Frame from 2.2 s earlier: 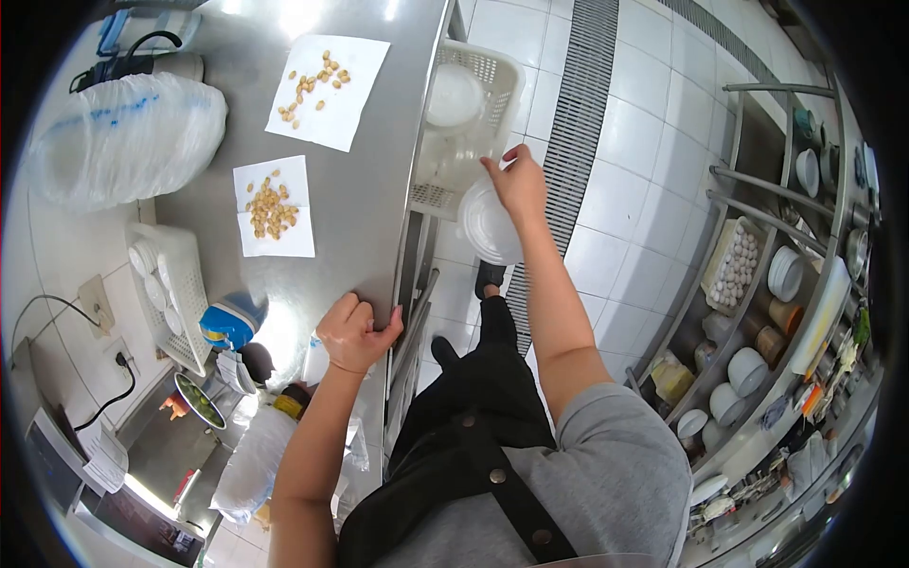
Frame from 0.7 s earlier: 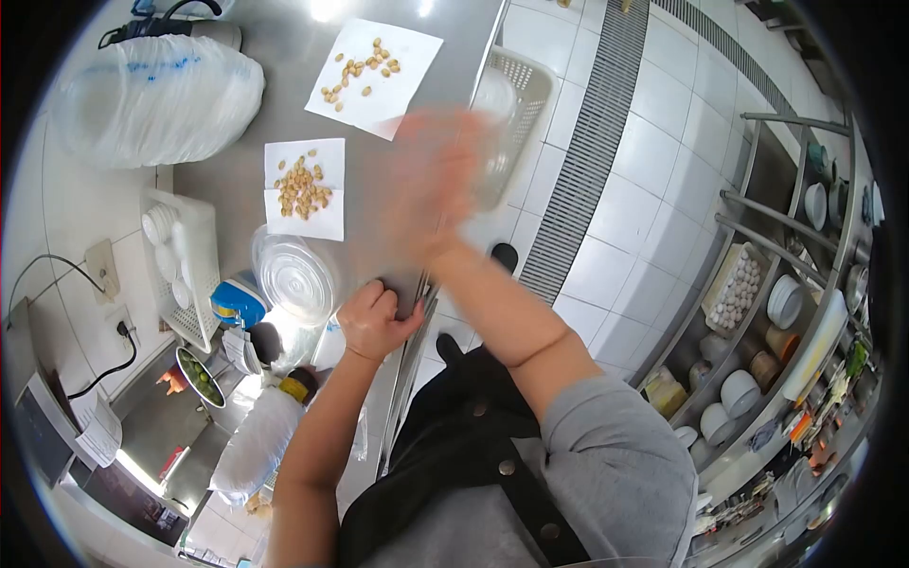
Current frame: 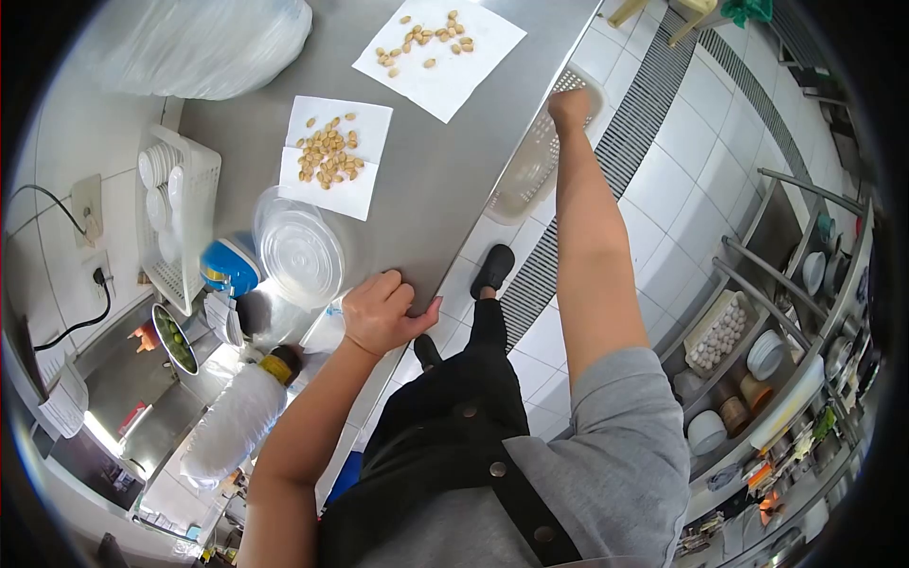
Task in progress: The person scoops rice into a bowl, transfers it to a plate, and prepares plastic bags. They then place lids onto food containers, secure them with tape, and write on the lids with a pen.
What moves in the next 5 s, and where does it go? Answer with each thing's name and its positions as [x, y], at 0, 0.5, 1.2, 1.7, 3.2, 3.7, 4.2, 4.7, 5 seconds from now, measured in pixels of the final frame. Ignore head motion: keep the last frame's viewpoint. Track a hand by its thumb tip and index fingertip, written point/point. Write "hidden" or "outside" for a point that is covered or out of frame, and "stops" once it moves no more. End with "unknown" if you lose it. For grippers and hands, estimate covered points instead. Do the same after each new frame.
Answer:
large clear plastic lid: [301, 251] [301, 251] [301, 251] [301, 251] [282, 229] [291, 222] [200, 179] [572, 123] hidden
small clear plastic lid: hidden hidden [563, 99] [608, 197] [278, 320] stops
small clear plastic lid: hidden hidden [563, 100] [608, 200] [278, 322] stops
right hand: [557, 98]/[557, 99] [556, 96]/[563, 102] [562, 95]/[555, 91] [603, 196]/[584, 178] [264, 211]/[255, 196] [259, 192]/[257, 191] [238, 180]/[236, 160] [583, 151]/[599, 143] [553, 127]/[577, 138]

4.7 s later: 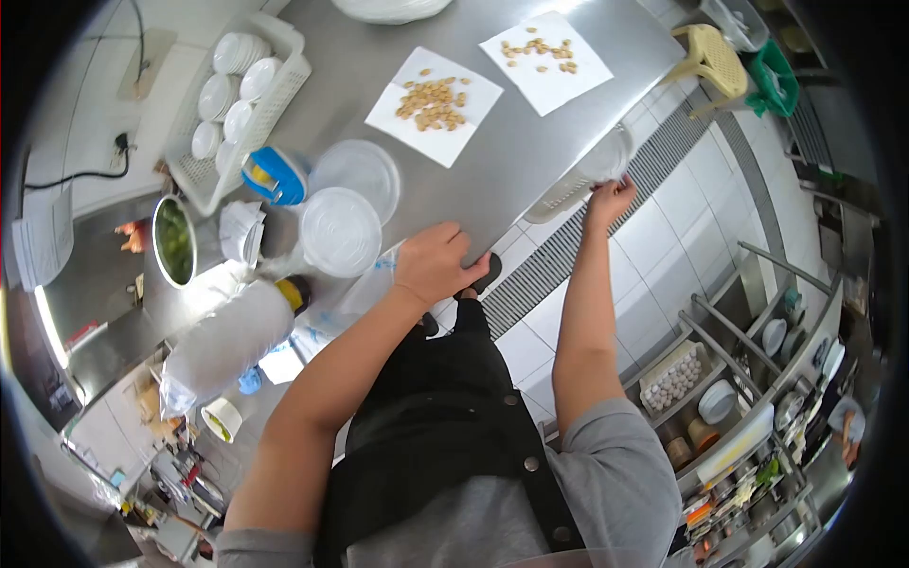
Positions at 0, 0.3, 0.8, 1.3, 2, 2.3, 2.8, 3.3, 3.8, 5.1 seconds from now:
small clear plastic lid: [339, 231] [339, 231] [339, 231] [303, 251] [196, 496] [189, 492] [191, 487] [214, 476] [221, 489] [207, 441]
small clear plastic lid: [339, 233] [339, 233] [339, 233] [305, 252] [198, 492] [191, 487] [192, 482] [207, 461] [212, 356] [231, 330]
small clear plastic bag: [366, 287] [365, 290] [366, 292] [347, 452] [216, 519] [222, 513] [225, 513] [237, 500] [242, 515] [249, 466]
left hand: [483, 254]/[458, 255] [482, 255]/[456, 255] [476, 260]/[455, 257] [353, 424]/[363, 426] [205, 509]/[194, 504] [203, 495]/[197, 496] [209, 498]/[203, 496] [210, 476]/[209, 473] [224, 491]/[224, 490] [215, 444]/[217, 437]
right hand: [612, 177]/[625, 176] [590, 153]/[604, 168] [604, 164]/[617, 159] [320, 289]/[286, 214] [220, 507]/[178, 474] [201, 506]/[194, 499] [205, 498]/[202, 496] [212, 472]/[215, 473] [217, 360]/[220, 359] [224, 453]/[201, 444]

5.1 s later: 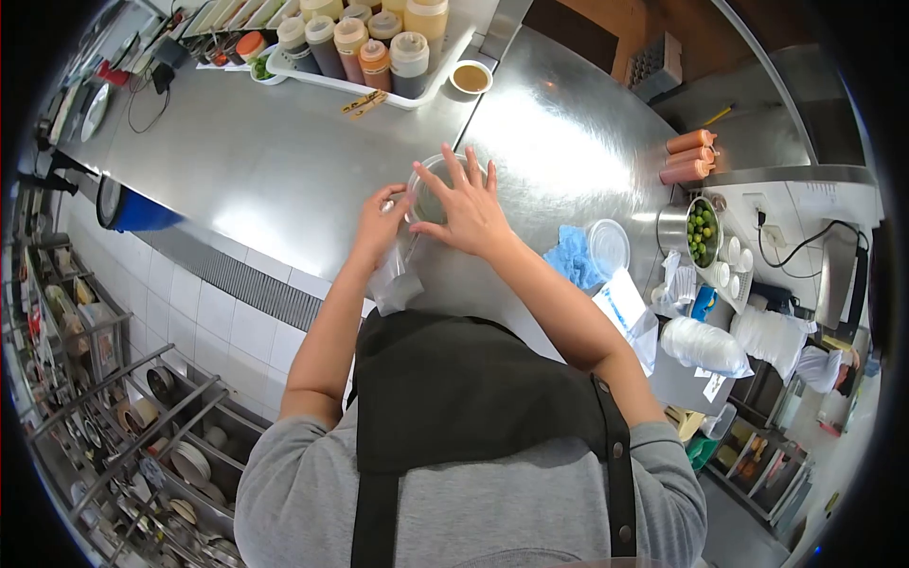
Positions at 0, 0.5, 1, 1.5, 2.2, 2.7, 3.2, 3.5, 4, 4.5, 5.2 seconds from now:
small clear plastic lid: [446, 192] [455, 196] [472, 207] [479, 209] [483, 205] [488, 200] [478, 199] stops
white paper bowl of beef and greens: [445, 197] [454, 200] [471, 210] [477, 213] [481, 208] [485, 203] [478, 202] stops
small clear plastic bag: [395, 281] [395, 275] [382, 272] [403, 188] [417, 236] [433, 222] [503, 282] [544, 319] [500, 335] [497, 333] [524, 287]
blue tape dispenser: [703, 302] [703, 302] [703, 302] [703, 302] [703, 302] [703, 302] [703, 302] [704, 304] [717, 311] [758, 383] [574, 187]
left hand: [412, 196]/[411, 190] [419, 210]/[417, 192] [432, 231]/[426, 189] [462, 263]/[520, 196] [484, 185]/[475, 147] [508, 207]/[505, 171] [488, 194]/[501, 174] [549, 265]/[574, 233] [535, 293]/[562, 265] [546, 277]/[557, 272] [570, 222]/[564, 201]
right hand: [417, 229]/[419, 167] [422, 232]/[430, 172] [468, 216]/[481, 158] [502, 229]/[503, 230] [507, 224]/[507, 234] [501, 241]/[508, 249] [798, 397]/[799, 389] [710, 307]/[713, 310] [715, 316]/[711, 317] [736, 390]/[752, 361] [584, 185]/[584, 200]

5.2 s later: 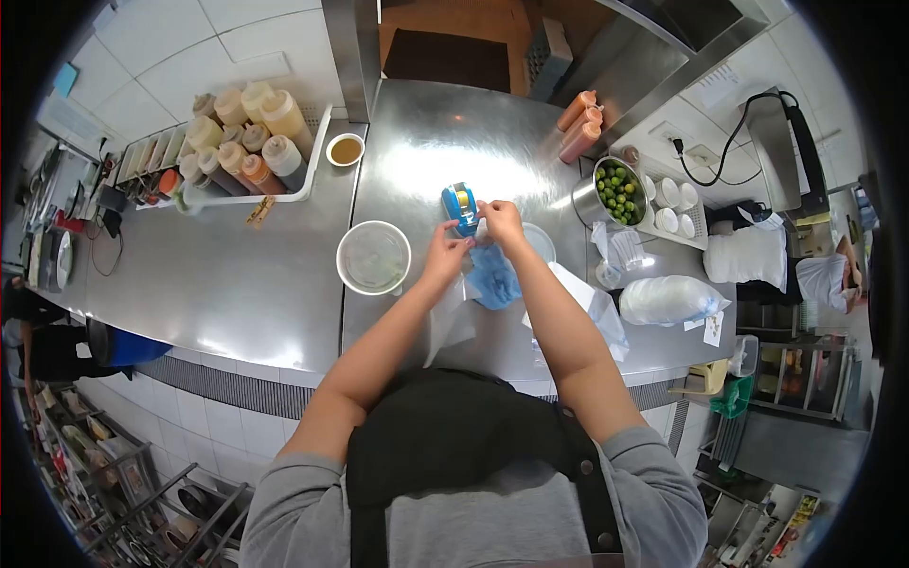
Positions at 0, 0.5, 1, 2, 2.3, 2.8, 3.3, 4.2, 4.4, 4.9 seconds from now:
small clear plastic lid: [374, 257] [374, 257] [374, 257] [374, 257] [378, 253] [381, 248] [402, 259] [428, 287] stops
white paper bowl of beef and greens: [375, 258] [375, 258] [375, 258] [375, 258] [379, 255] [381, 251] [402, 261] [428, 290] stops
small clear plastic bag: [449, 318] [459, 306] [464, 304] [355, 342] [382, 344] [381, 334] [364, 339] [397, 355] [397, 356] [428, 395]
black marker pen: hidden hidden hidden hidden hidden hidden hidden [790, 222] [800, 236] [503, 318]
left hand: [468, 242]/[458, 225] [475, 232]/[474, 219] [481, 223]/[473, 222] [324, 288]/[309, 267] [346, 277]/[351, 262] [345, 268]/[349, 260] [364, 255]/[369, 262] [396, 292]/[389, 301] [396, 292]/[388, 291] [485, 346]/[489, 329]
right hand: [474, 202]/[483, 215] [483, 220]/[484, 224] [580, 343]/[581, 345] [432, 252]/[456, 250] [419, 256]/[428, 262] [417, 240]/[417, 238] [433, 259]/[436, 261] [784, 219]/[795, 212] [798, 235]/[803, 232] [522, 301]/[505, 300]

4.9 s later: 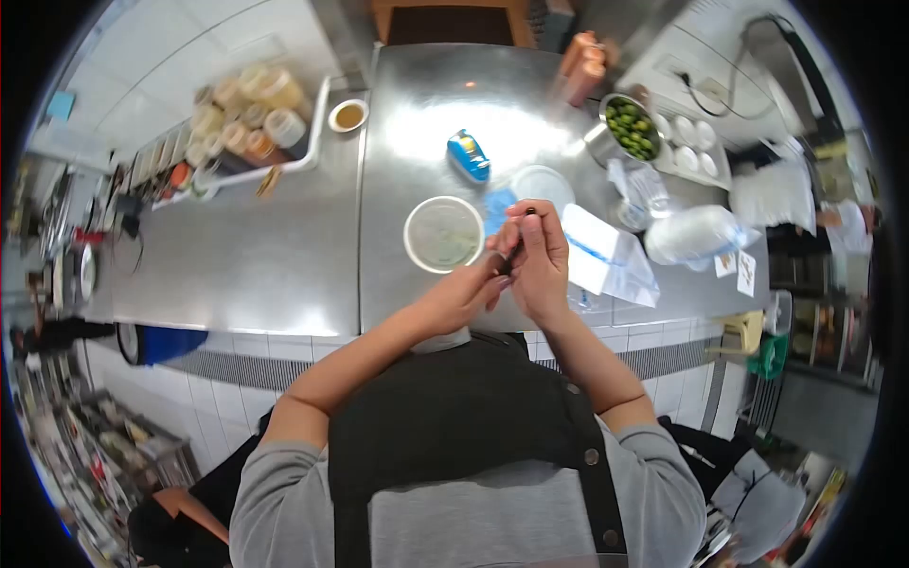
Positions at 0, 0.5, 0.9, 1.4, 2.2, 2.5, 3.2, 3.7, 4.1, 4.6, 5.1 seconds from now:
small clear plastic bag: [445, 338] [390, 341] [398, 309] [410, 316] [411, 316] [411, 315] [411, 319] [411, 318] [411, 317] [412, 318] [401, 326]
black marker pen: [516, 244] [555, 196] [461, 232] [460, 227] [459, 226] [462, 224] [467, 221] [466, 218] [472, 216] [473, 215] [487, 210]
left hand: [502, 280]/[505, 263] [431, 284]/[430, 293] [412, 244]/[403, 255] [427, 246]/[427, 255] [427, 247]/[428, 257] [427, 248]/[427, 259] [428, 248]/[430, 264] [429, 246]/[431, 266] [429, 246]/[433, 265] [429, 246]/[432, 266] [423, 260]/[417, 275]
right hand: [531, 217]/[512, 219] [588, 152]/[553, 153] [430, 214]/[435, 222] [430, 222]/[452, 231] [436, 218]/[456, 227] [438, 217]/[456, 227] [447, 211]/[465, 220] [448, 211]/[464, 218] [450, 209]/[464, 216] [452, 205]/[467, 214] [462, 199]/[479, 212]

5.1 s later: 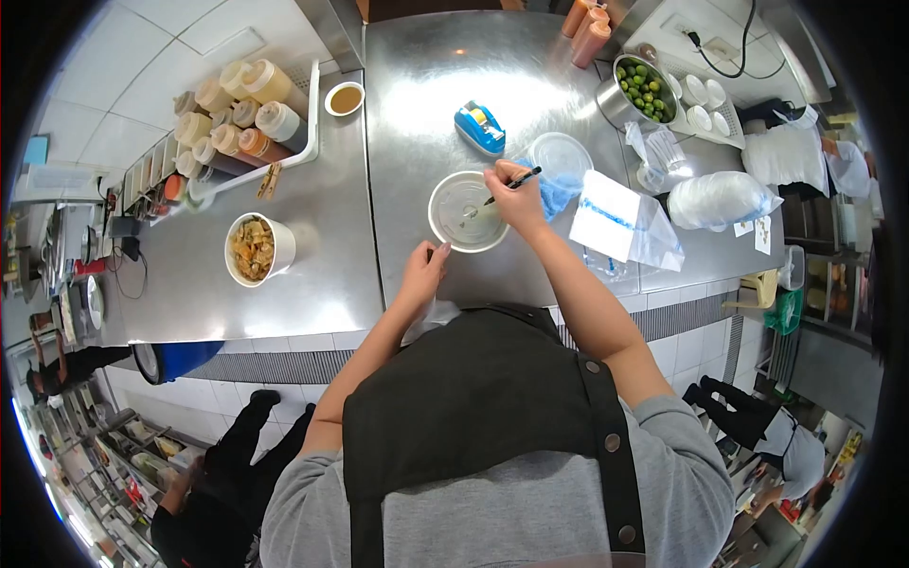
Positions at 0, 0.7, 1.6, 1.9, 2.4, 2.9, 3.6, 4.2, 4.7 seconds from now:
small clear plastic lid: [560, 160] [560, 160] [560, 160] [560, 160] [560, 160] [560, 160] [560, 160] [556, 161] [444, 171]
small clear plastic bag: [433, 314] [430, 313] [456, 315] [500, 330] [620, 322] [571, 332] [456, 369] [332, 305] [342, 319]
black marker pen: [513, 185] [502, 189] [535, 210] [559, 237] [751, 213] [840, 139] hidden hidden hidden
left hand: [448, 242]/[444, 258] [420, 247]/[439, 252] [466, 243]/[468, 224] [522, 263]/[530, 245] [654, 245]/[660, 209] [576, 241]/[569, 228] [445, 289]/[437, 290] [266, 270]/[275, 270] [286, 275]/[292, 279]
right hand: [485, 175]/[504, 187] [479, 177]/[498, 188] [523, 171]/[527, 206] [551, 198]/[568, 231] [738, 195]/[748, 208] [842, 139]/[843, 138] [809, 156]/[815, 154] [579, 189]/[578, 182] [433, 203]/[431, 190]

